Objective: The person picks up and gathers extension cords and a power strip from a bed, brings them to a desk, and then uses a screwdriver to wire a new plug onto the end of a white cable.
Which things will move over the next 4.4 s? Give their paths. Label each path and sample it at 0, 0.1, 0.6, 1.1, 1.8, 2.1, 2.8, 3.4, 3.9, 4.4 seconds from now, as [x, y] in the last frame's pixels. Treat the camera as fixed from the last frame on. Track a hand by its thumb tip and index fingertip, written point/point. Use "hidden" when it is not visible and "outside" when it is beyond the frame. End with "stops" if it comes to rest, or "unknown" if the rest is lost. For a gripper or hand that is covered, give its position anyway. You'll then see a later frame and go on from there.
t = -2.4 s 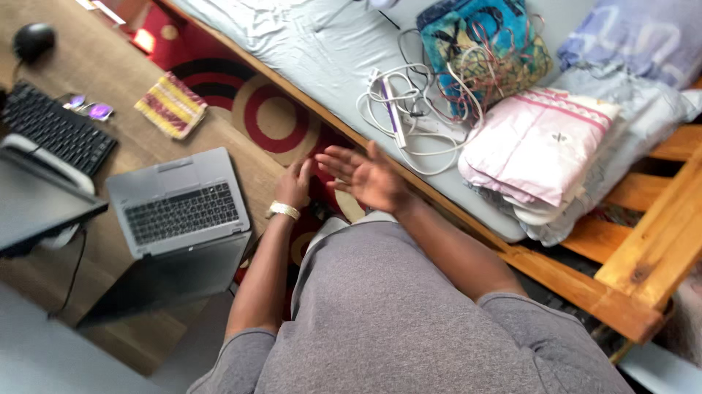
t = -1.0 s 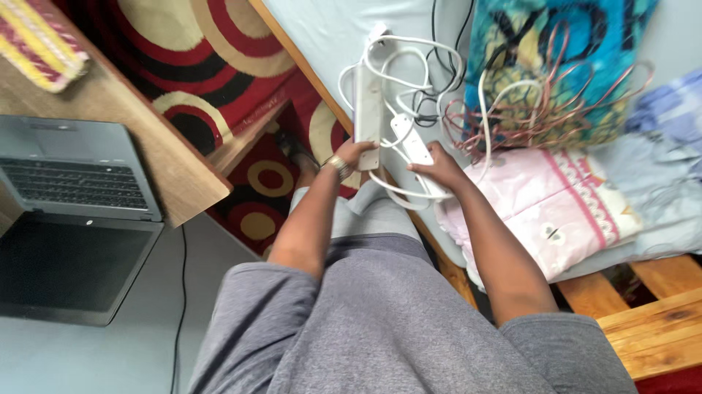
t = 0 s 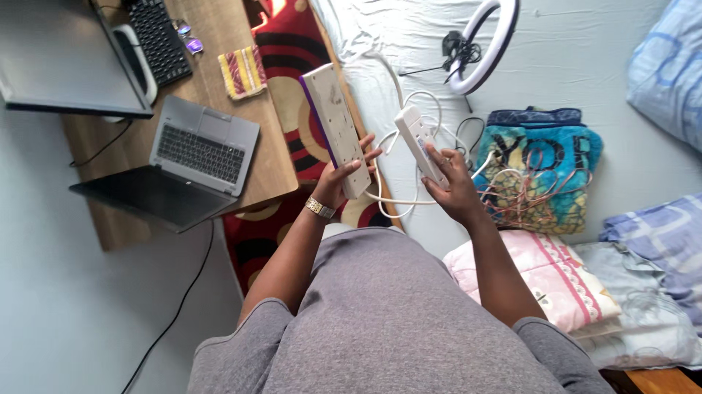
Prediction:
white power strip with purple side: [335, 129] [329, 136] [327, 149] [345, 142] [327, 148] [328, 146] [313, 139] [399, 125] [415, 118] [395, 116]
slim white power strip: [422, 148] [419, 155] [428, 164] [442, 177] [429, 173] [431, 171] [475, 143] [404, 188] [404, 179] [382, 178]
left hand: [357, 165]/[367, 136] [354, 164]/[361, 139] [348, 164]/[360, 152] [361, 166]/[373, 158] [356, 172]/[364, 162] [358, 171]/[368, 158] [347, 164]/[354, 150] [374, 169]/[394, 155] [384, 160]/[388, 148] [361, 164]/[362, 151]
right hand: [424, 184]/[428, 143] [422, 187]/[431, 145] [425, 199]/[442, 157] [468, 183]/[427, 175] [453, 190]/[415, 175] [457, 189]/[420, 175] [492, 164]/[463, 140] [413, 178]/[395, 179] [440, 178]/[434, 173] [510, 179]/[550, 196]

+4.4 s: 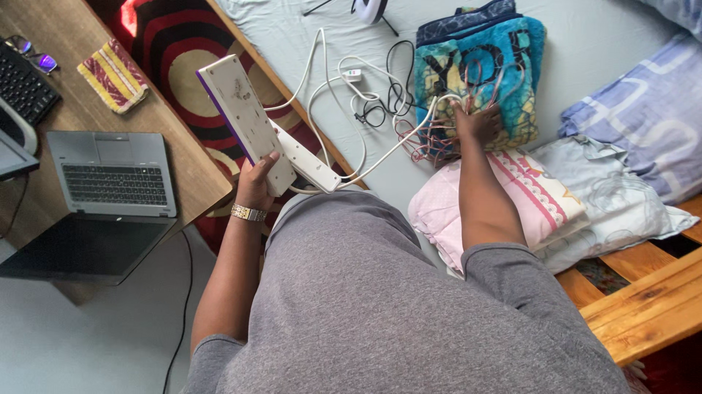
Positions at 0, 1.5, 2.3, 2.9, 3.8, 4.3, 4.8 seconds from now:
white power strip with purple side: [246, 124] [257, 141] [268, 144] [263, 159] [221, 145] [187, 120] [177, 125]
slim white power strip: [305, 160] [308, 166] [302, 173] [289, 186] [202, 155] [183, 144] hidden
tangle of red, black and white cables: [450, 115] [380, 100] [350, 80] [354, 108] [238, 202] [209, 189] [178, 202]
left hand: [273, 156]/[274, 136] [284, 165]/[279, 157] [290, 170]/[284, 165] [279, 189]/[274, 176] [231, 194]/[237, 162] [251, 178]/[216, 137] [243, 158]/[232, 144]
right hand: [452, 104]/[498, 108] [385, 98]/[404, 89] [336, 85]/[364, 53] [353, 98]/[353, 97] [273, 184]/[270, 185] [240, 135]/[236, 151] [201, 154]/[220, 141]

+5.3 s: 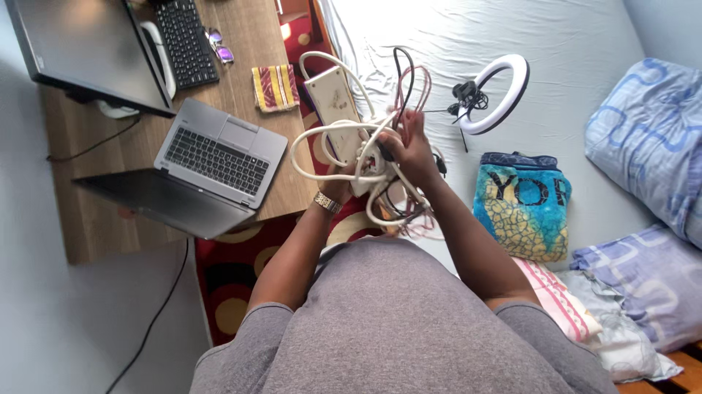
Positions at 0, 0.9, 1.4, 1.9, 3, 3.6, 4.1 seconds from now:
white power strip with purple side: [335, 118] [330, 116] [293, 111] [252, 99] [149, 141] [185, 104] outside
slim white power strip: hidden hidden [333, 210] [320, 186] [288, 138] [303, 117] outside
tangle of red, black and white cables: [393, 159] [331, 175] [334, 177] [318, 164] [242, 118] [267, 90] outside
left hand: [361, 159]/[364, 149] [341, 166]/[356, 162] [318, 152]/[343, 153] [285, 128]/[309, 122] [222, 165]/[224, 149] [252, 115]/[258, 100] outside
right hand: [385, 133]/[396, 107] [353, 115]/[352, 118] [330, 99]/[331, 131] [306, 98]/[296, 102] [221, 113]/[184, 83] [248, 91]/[220, 71] outside

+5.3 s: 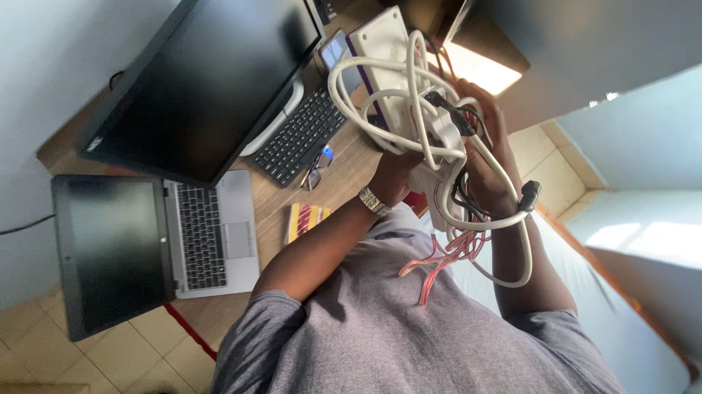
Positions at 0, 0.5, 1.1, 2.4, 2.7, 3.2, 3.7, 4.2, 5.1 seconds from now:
white power strip with purple side: [393, 77] [375, 57] [375, 72] [377, 57] stops
slim white power strip: [441, 192] [438, 109] [430, 130] [422, 108] stops
tangle of red, black and white cables: [455, 159] [429, 86] [418, 100] [423, 74] stops
black smartphone: [341, 60] [341, 60] [341, 60] [341, 60] [341, 60] [337, 72] [346, 79] [352, 62] [217, 217]
left hand: [431, 169]/[437, 153] [394, 97]/[398, 93] [383, 96]/[372, 100] [397, 105]/[374, 94] [343, 126]/[335, 122] [341, 109]/[334, 96] [348, 115]/[351, 105] [358, 103]/[360, 99] [245, 236]/[235, 230]
right hand: [459, 139]/[470, 87] [434, 62]/[440, 26] [425, 69]/[427, 46] [458, 108]/[474, 100] [448, 82]/[446, 75] [364, 92]/[356, 74] [364, 102]/[353, 83] [376, 89]/[361, 58] [269, 220]/[247, 202]

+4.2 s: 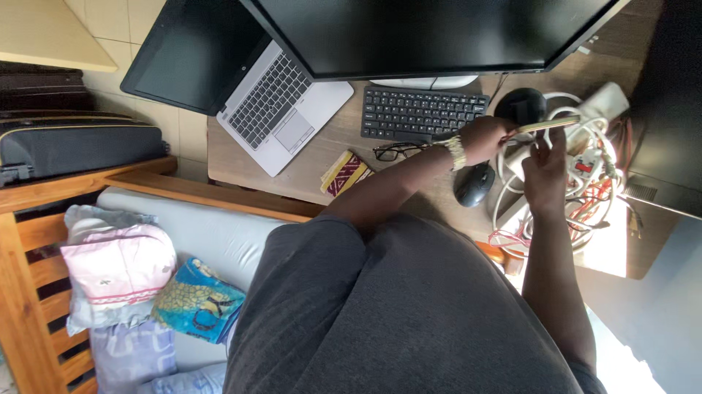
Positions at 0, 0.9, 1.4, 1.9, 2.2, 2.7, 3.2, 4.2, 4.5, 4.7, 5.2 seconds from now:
black smartphone: [543, 127] [304, 109] [299, 104] [293, 101] stops
wooden desk drawer: hidden hidden hidden hidden hidden [536, 245] [511, 264] [519, 288] stops
black notebook with red spine: hidden hidden hidden hidden hidden hidden [547, 273] [531, 249] [536, 264] stops
left hand: [502, 145]/[508, 143] [307, 131]/[306, 118] [300, 130]/[300, 127] [387, 188]/[386, 183] [474, 273]/[484, 271] [505, 274]/[537, 277] [508, 255]/[558, 262] [508, 238]/[545, 251] [507, 236]/[544, 250] [508, 236]/[548, 252] [506, 237]/[549, 254]
right hand: [528, 161]/[556, 123] [335, 143]/[334, 109] [386, 191]/[389, 168] [455, 230]/[448, 221] [473, 246]/[473, 241] [515, 226]/[514, 215] [500, 275]/[489, 265] [488, 233]/[504, 233] [464, 258]/[480, 250] [475, 253]/[493, 248] [496, 262]/[507, 257]

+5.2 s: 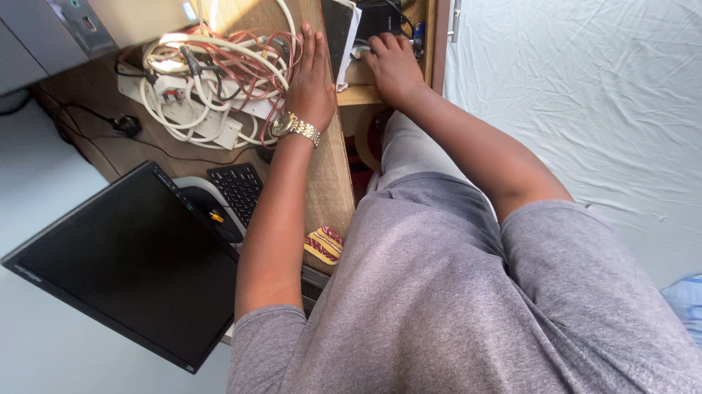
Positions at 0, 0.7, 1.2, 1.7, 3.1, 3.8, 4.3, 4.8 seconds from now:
black notebook with red spine: [339, 38] [330, 38] [417, 61] [347, 37] [334, 78] [334, 78] hidden hidden
left hand: [328, 85]/[316, 29] [318, 89]/[314, 31] [322, 90]/[316, 32] [339, 89]/[313, 33] [350, 198]/[333, 183] [342, 193]/[335, 183] [357, 214]/[341, 192] [325, 200]/[322, 196]
right hand: [377, 66]/[367, 50] [322, 54]/[334, 22] [436, 59]/[437, 20] [365, 46]/outside [339, 162]/[317, 133] [320, 170]/[308, 144] [326, 169]/[310, 146] [332, 190]/[314, 175]

